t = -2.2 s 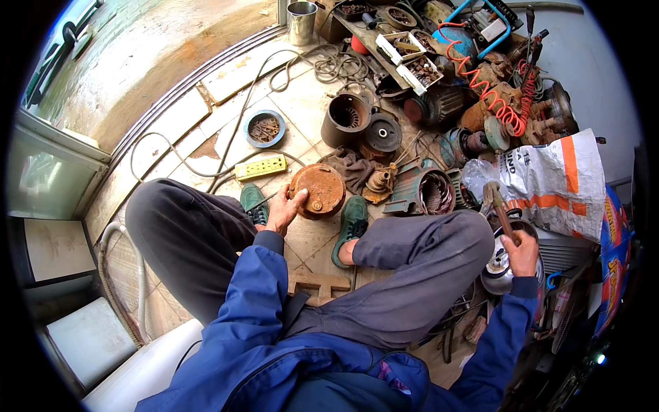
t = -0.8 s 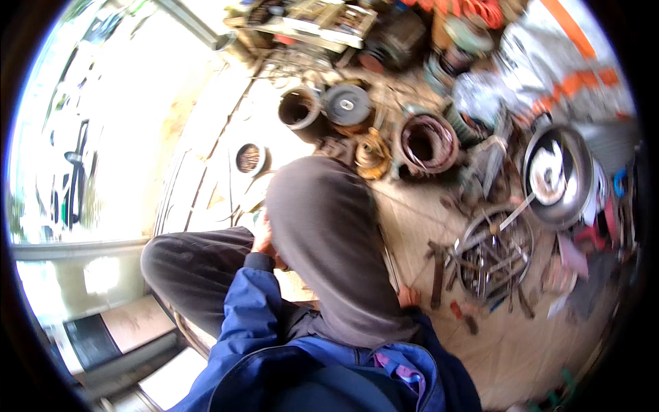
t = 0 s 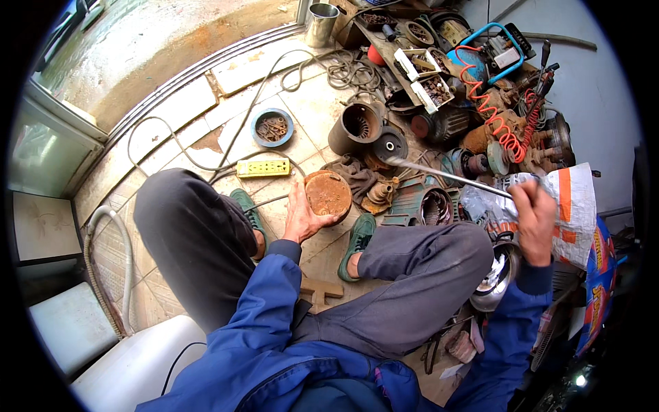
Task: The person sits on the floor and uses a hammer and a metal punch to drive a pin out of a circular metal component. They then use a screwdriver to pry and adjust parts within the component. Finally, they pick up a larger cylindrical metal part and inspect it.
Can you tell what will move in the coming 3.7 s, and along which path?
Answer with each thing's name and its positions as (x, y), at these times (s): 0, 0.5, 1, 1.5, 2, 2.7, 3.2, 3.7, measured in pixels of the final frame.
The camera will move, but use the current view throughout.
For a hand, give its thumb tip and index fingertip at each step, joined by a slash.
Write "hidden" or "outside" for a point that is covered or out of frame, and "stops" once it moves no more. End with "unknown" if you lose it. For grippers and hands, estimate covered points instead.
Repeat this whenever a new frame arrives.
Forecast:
metal T-handle socket wrench: (463, 180) (406, 190) (400, 199) (415, 203) (404, 204) (408, 207) (421, 154) (395, 140)
left hand: (335, 218)/(301, 178) (334, 220)/(301, 178) (333, 220)/(301, 177) (334, 221)/(305, 173) (334, 223)/(331, 175) (333, 225)/(334, 175) (343, 220)/(316, 174) (344, 223)/(317, 176)
right hand: (514, 192)/(511, 196) (417, 194)/(426, 193) (411, 205)/(412, 203) (398, 196)/(413, 197) (383, 181)/(404, 191) (384, 190)/(406, 199) (406, 145)/(432, 157) (380, 142)/(405, 147)

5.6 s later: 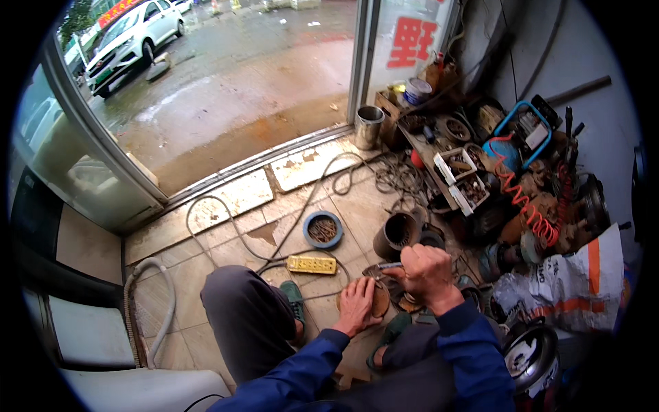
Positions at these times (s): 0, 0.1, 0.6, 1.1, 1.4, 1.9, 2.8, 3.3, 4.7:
rusty cylindrical motor housing: (369, 299) (373, 298) (369, 298) (366, 299) (357, 296) (348, 295) (345, 297) (340, 299) (348, 304)
metal T-handle socket wrench: (389, 267) (391, 267) (392, 270) (393, 263) (383, 269) (361, 288) (352, 294) (340, 310) (341, 294)
left hand: (379, 319)/(373, 279) (380, 322)/(373, 281) (383, 323)/(377, 283) (382, 318)/(384, 283) (381, 310)/(386, 287) (389, 311)/(390, 290) (387, 310)/(391, 289) (393, 315)/(395, 290) (384, 327)/(391, 301)
right hand: (381, 269)/(411, 266) (382, 268)/(412, 268) (383, 273)/(414, 269) (395, 257)/(430, 259) (376, 272)/(410, 269) (348, 298)/(381, 282) (343, 309)/(370, 277) (334, 323)/(359, 289) (342, 285)/(364, 283)

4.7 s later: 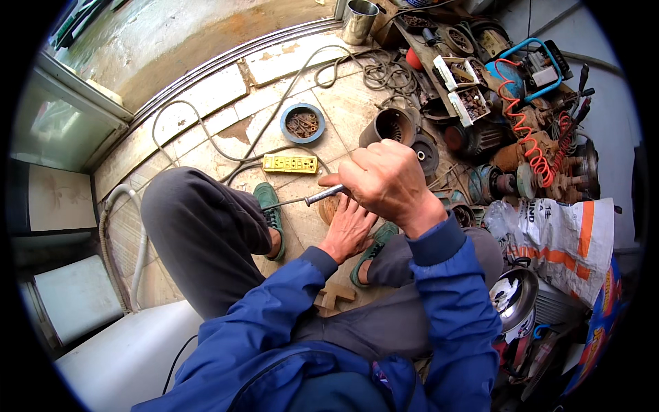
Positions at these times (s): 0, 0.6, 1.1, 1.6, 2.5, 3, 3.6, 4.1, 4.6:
rusty cylindrical motor housing: (335, 208) (349, 214) (343, 219) (343, 219) (343, 219) (358, 210) (370, 209) (372, 211) (370, 215)
metal T-handle socket wrench: (328, 193) (388, 186) (380, 247) (377, 258) (368, 270) (346, 280) (357, 276) (350, 268) (367, 297)
left hand: (371, 238)/(379, 207) (357, 246)/(369, 228) (339, 271)/(341, 266) (356, 251)/(350, 241) (353, 247)/(344, 243) (363, 214)/(379, 188) (368, 211)/(380, 198) (368, 221)/(382, 202) (363, 230)/(383, 200)
right hand: (329, 181)/(358, 179) (385, 164)/(419, 182) (383, 228)/(412, 245) (378, 243)/(407, 262) (352, 261)/(389, 247) (335, 294)/(365, 257) (341, 283)/(392, 260) (331, 273)/(388, 259) (379, 259)/(413, 268)

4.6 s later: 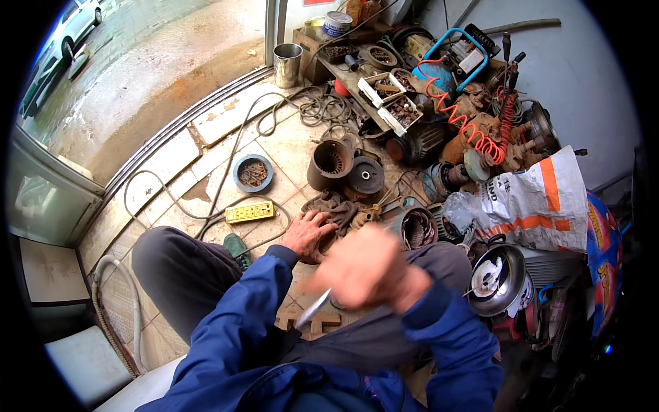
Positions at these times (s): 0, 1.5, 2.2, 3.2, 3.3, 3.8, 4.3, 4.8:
rusty cylindrical motor housing: (319, 241) (311, 236) (310, 266) (303, 274) (303, 271) stops
left hand: (326, 257)/(337, 226) (308, 232)/(299, 220) (288, 263)/(292, 265) (296, 265)/(300, 271) (296, 263)/(299, 268) (296, 263)/(297, 263) (273, 232)/(283, 243) (279, 237)/(291, 241)
right hand: (318, 273)/(349, 274) (473, 208)/(469, 203) (337, 255)/(319, 258) (318, 263)/(311, 271) (318, 261)/(312, 269) (318, 259)/(313, 267) (336, 231)/(325, 243) (332, 232)/(323, 243)

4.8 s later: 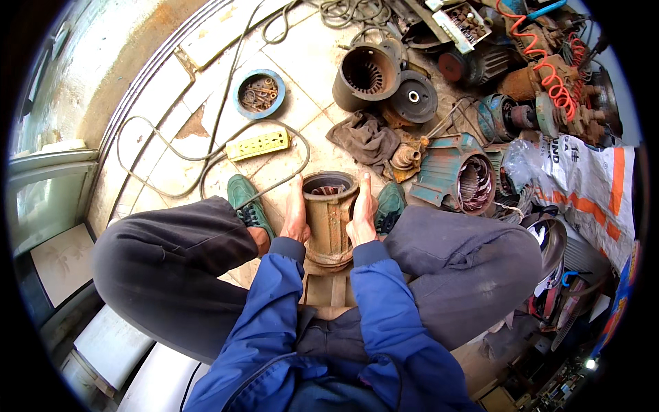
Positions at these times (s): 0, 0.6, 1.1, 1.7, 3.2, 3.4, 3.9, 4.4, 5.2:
brown cloth rag: (364, 140) (364, 140) (364, 140) (364, 140) (350, 170) (339, 173) (369, 233) (372, 203) (375, 185)
left hand: (297, 175)/(313, 177) (290, 178)/(308, 175) (267, 178)/(284, 173) (294, 176)/(295, 184) (133, 99)/(128, 69) (149, 88)/(137, 57) (130, 126)/(117, 89) (148, 129)/(135, 91) (146, 140)/(134, 102)
right hand: (367, 171)/(354, 180) (384, 175)/(353, 175) (410, 171)/(397, 170) (392, 152)/(395, 148) (286, 208)/(285, 200) (313, 185)/(311, 178) (368, 210)/(379, 209) (301, 200)/(302, 195) (364, 173)/(362, 165)

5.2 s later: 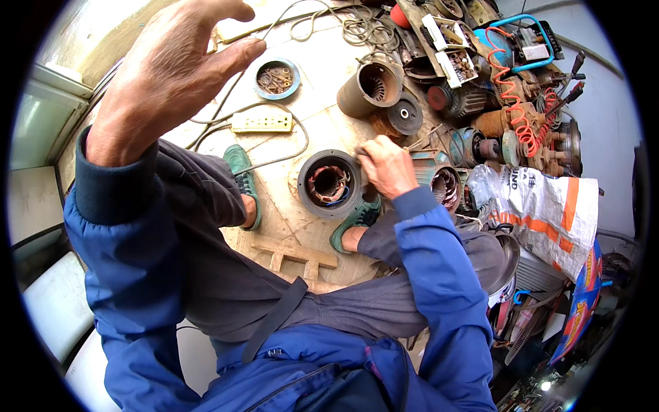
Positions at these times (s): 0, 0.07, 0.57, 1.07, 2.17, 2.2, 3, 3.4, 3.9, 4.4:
brown cloth rag: (368, 173) (360, 166) (366, 204) (344, 207) (379, 147) stops
left hand: (258, 49)/(245, 20) (259, 50)/(246, 21) (264, 71)/(254, 35) (263, 67)/(249, 36) (254, 86)/(246, 50) (254, 85)/(247, 50) (250, 92)/(241, 62) (246, 92)/(240, 64) (252, 97)/(244, 66) (247, 105)/(245, 69)
right hand: (363, 158)/(363, 152) (352, 160)/(352, 154) (334, 213)/(341, 211) (301, 186)/(306, 184) (345, 211)/(345, 194) (346, 210)/(346, 195) (359, 200)/(359, 198) (355, 210)/(359, 208) (355, 212)/(354, 213) (357, 209)/(361, 209)

